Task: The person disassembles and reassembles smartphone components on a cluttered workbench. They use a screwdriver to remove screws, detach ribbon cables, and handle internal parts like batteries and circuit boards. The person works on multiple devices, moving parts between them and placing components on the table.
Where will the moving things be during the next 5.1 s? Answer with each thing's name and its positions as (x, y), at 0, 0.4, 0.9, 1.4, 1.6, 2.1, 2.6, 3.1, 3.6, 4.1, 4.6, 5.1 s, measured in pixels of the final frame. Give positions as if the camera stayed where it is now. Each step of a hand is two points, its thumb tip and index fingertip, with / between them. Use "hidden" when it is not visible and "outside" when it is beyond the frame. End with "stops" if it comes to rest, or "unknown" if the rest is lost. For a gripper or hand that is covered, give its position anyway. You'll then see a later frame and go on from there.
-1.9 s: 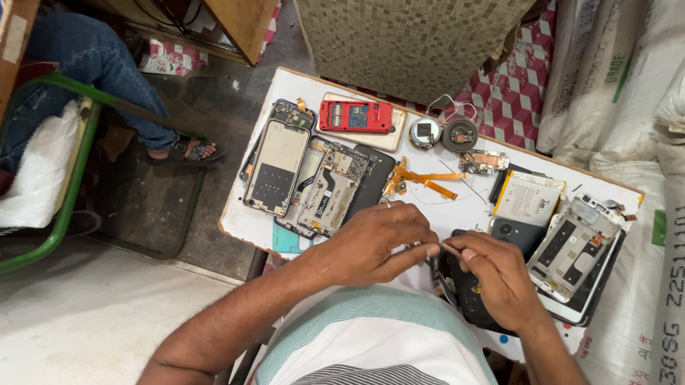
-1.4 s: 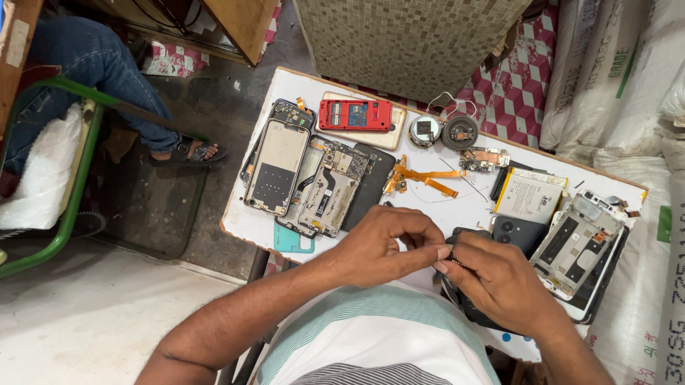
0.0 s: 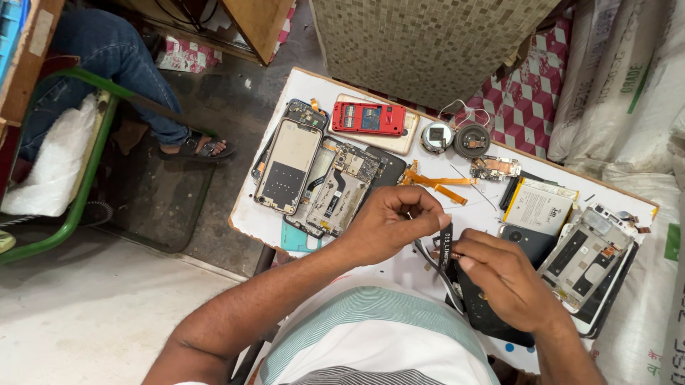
black ribbon cable with white lettering: (445, 243) (446, 235) (431, 207) (447, 188) stops
open phone chassis with circuit board: (340, 191) (340, 191) (340, 191) (340, 191) (340, 191) (344, 189) (358, 199) (395, 196) (408, 199) (409, 200) (424, 215) (433, 225)
copper precision screwdriver: (460, 257) hidden hidden hidden hidden (461, 264) (466, 275) (461, 275) (474, 275) (472, 274) (480, 252) (460, 248)
left hand: (443, 221)/(438, 226) (438, 207)/(435, 211) (418, 189)/(422, 192) (377, 183)/(387, 179) (307, 178)/(307, 179) (348, 214)/(329, 181) (359, 209)/(358, 196) (384, 218)/(391, 188) (396, 227)/(406, 189) (397, 227)/(406, 190) (404, 250)/(415, 207) (404, 267)/(421, 214)
right hand: (459, 261)/(452, 253) (440, 272)/(466, 275) (467, 255)/(468, 239) (491, 211)/(509, 186) (517, 231)/(528, 219) (450, 268)/(455, 249) (434, 269)/(437, 250) (431, 265)/(436, 251) (445, 263)/(452, 251) (444, 264)/(452, 252) (445, 231)/(456, 217) (442, 224)/(451, 221)

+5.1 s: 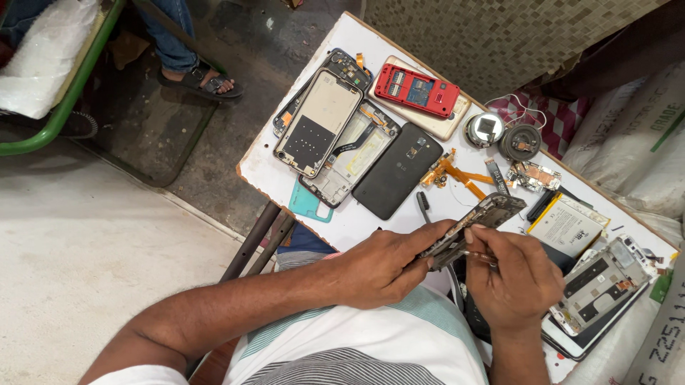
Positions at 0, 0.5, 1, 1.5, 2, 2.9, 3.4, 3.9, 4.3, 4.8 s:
open phone chassis with circuit board: (469, 229) (460, 233) (465, 233) (468, 226) (472, 206) (466, 204) (464, 209) (463, 200) (463, 207) (456, 272)
copper precision screwdriver: (485, 258) (473, 251) (483, 258) (478, 258) (476, 257) (493, 263) (472, 253) (466, 266) (471, 256) (515, 252)
left hand: (422, 265)/(453, 214) (418, 266)/(445, 224) (422, 263)/(451, 222) (422, 260)/(448, 216) (425, 251)/(448, 199) (423, 238)/(440, 193) (428, 240)/(441, 198) (427, 234)/(436, 189) (428, 238)/(435, 189) (446, 318)/(465, 205)
right hand: (470, 229)/(482, 228) (458, 239)/(472, 236) (462, 244)/(480, 226) (454, 242)/(470, 236) (445, 238)/(457, 230) (463, 249)/(487, 226) (438, 252)/(450, 230) (435, 251)/(442, 242) (438, 253)/(441, 248) (489, 261)/(486, 260)

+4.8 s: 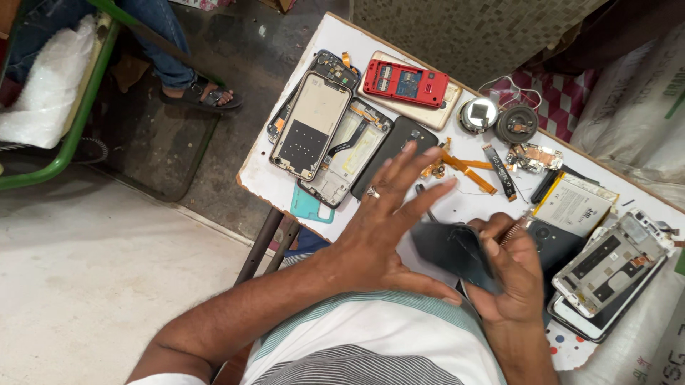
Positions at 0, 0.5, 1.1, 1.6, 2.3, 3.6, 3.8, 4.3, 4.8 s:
open phone chassis with circuit board: (455, 255) (461, 239) (429, 223) (439, 238) (433, 240) (416, 218) (419, 220) (424, 218) (425, 221)
copper precision screwdriver: (515, 229) (518, 222) (521, 228) (486, 236) (468, 244) (508, 245) (504, 242) (483, 241) (481, 241)
left hand: (448, 301)/(455, 187) (467, 288)/(467, 189) (402, 184)/(467, 178) (431, 227)/(480, 197) (419, 217)/(471, 201) (376, 152)/(452, 161) (379, 150)/(457, 159) (383, 148)/(463, 166) (394, 156)/(467, 174)
right hand: (489, 241)/(487, 240) (495, 230)/(495, 223) (502, 237)/(512, 211) (448, 234)/(453, 223) (441, 234)/(438, 240) (476, 233)/(477, 221) (469, 235)/(472, 225) (446, 244)/(455, 237) (448, 244)/(452, 236)

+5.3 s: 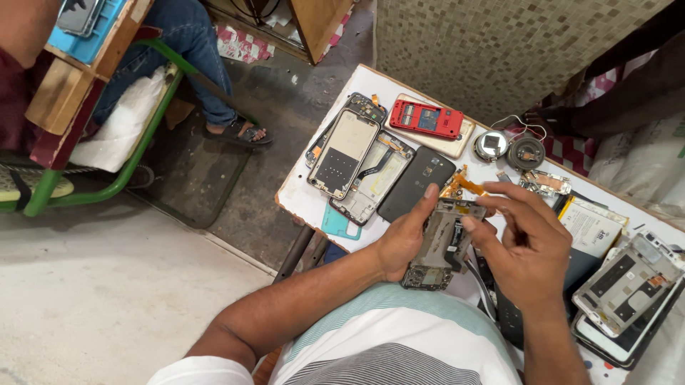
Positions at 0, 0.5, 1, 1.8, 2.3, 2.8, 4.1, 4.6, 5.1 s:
open phone chassis with circuit board: (442, 244) (441, 249) (439, 248) (439, 246) (443, 242) (436, 232) (429, 220) (453, 221) (524, 247)
copper precision screwdriver: (514, 228) (494, 213) (493, 212) (480, 225) hidden hidden hidden (517, 286) (615, 300)
left hand: (430, 187)/(477, 218) (439, 198)/(473, 230) (434, 197)/(478, 234) (437, 194)/(472, 228) (436, 192)/(479, 216) (414, 175)/(475, 197) (405, 167)/(463, 185) (416, 165)/(486, 176) (475, 235)/(491, 242)
right hand: (471, 223)/(483, 199) (459, 220)/(466, 206) (465, 209)/(467, 203) (456, 214)/(459, 202) (485, 200)/(487, 186) (566, 234)/(565, 246) (502, 278)/(514, 271) (473, 271)/(496, 244) (574, 264)/(580, 258)

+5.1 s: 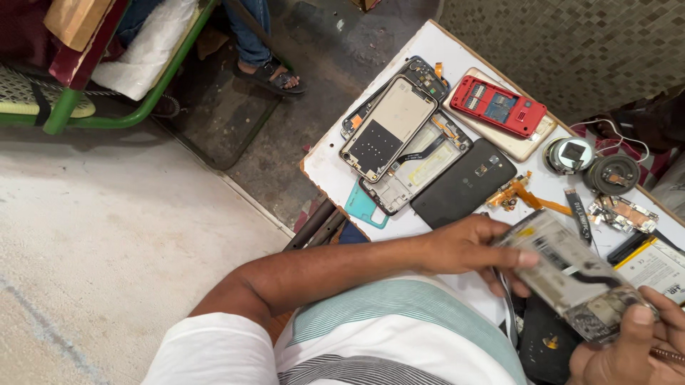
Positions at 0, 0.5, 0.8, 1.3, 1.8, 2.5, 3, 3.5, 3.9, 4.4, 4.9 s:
open phone chassis with circuit board: (573, 275) (531, 273) (535, 265) (522, 256) (516, 255) (526, 262) (524, 267) (504, 242) (505, 240) (512, 253) (518, 265)
copper precision screwdriver: (666, 356) (632, 329) (634, 320) (625, 312) (620, 310) (614, 312) (615, 312) (601, 294) (573, 287) (570, 294) (589, 325)
left hand: (523, 251)/(534, 260) (493, 266)/(490, 268) (494, 255)/(486, 266) (484, 243)/(478, 255) (476, 224)/(467, 256) (486, 245)/(495, 262) (508, 230)/(535, 257) (489, 182)/(546, 239) (489, 174)/(552, 232) (503, 205)/(547, 253) (505, 241)/(533, 271)
right hand: (628, 306)/(635, 301) (595, 286)/(603, 278) (590, 279)/(602, 266) (590, 275)/(597, 257) (592, 275)/(593, 254) (554, 286)/(600, 247) (549, 275)/(578, 240) (565, 280)/(599, 245) (562, 280)/(570, 259) (556, 281)/(565, 271) (609, 351)/(590, 315)

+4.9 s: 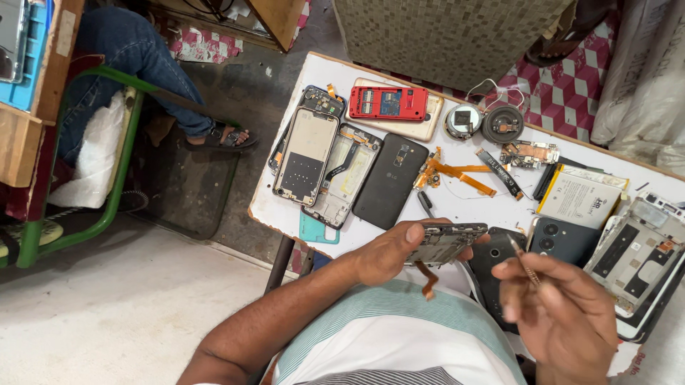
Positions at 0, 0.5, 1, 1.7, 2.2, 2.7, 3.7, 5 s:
open phone chassis with circuit board: (442, 243) (425, 247) (421, 250) (422, 247) (420, 250) (422, 255) (422, 258) (426, 273)
copper precision screwdriver: (530, 273) (532, 287) (517, 276) (480, 277) (478, 280) (478, 283) (496, 285) (517, 287)
left hand: (411, 230)/(468, 240) (402, 205)/(452, 238) (398, 187)/(451, 215) (401, 191)/(433, 174) (398, 191)/(438, 181) (400, 194)/(445, 183) (403, 204)/(452, 193) (408, 229)/(464, 216)
right hand: (553, 291)/(529, 263) (518, 283)/(512, 266) (497, 263)/(496, 253) (461, 258)/(471, 250) (458, 261)/(466, 252) (460, 266)/(468, 259) (476, 267)/(484, 262) (493, 278)/(495, 274)

